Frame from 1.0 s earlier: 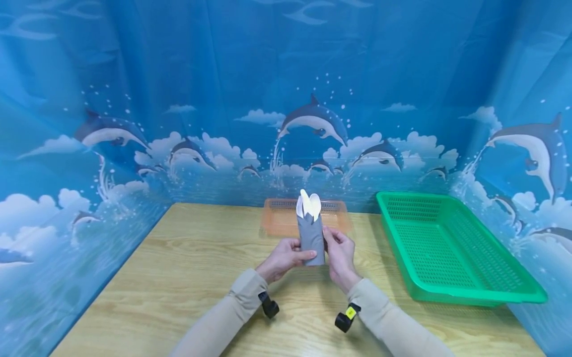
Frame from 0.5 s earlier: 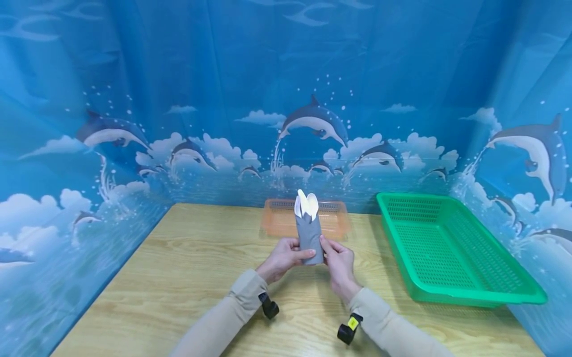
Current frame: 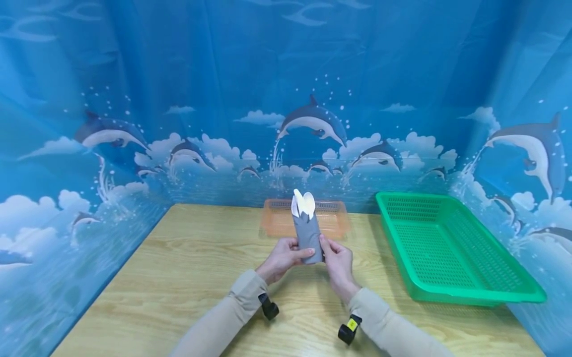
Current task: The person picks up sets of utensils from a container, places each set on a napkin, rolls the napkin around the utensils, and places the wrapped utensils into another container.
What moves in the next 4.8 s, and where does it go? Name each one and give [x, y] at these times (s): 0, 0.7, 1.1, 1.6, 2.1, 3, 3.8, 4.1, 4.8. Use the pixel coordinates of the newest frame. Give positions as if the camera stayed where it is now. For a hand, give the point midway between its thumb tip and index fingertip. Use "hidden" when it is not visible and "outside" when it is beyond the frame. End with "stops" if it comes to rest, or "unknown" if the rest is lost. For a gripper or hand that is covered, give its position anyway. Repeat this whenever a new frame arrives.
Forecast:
gray napkin bundle with white utensils: [307, 230] [303, 227] [303, 227] [311, 234] [313, 236] [312, 235] [354, 228] [388, 229] [425, 246]
left hand: [313, 248] [310, 246] [309, 246] [315, 255] [317, 257] [315, 256] [306, 248] [290, 242] [271, 246]
right hand: [319, 237] [317, 242] [317, 242] [320, 226] [322, 223] [317, 251] [364, 240] [397, 241] [435, 258]

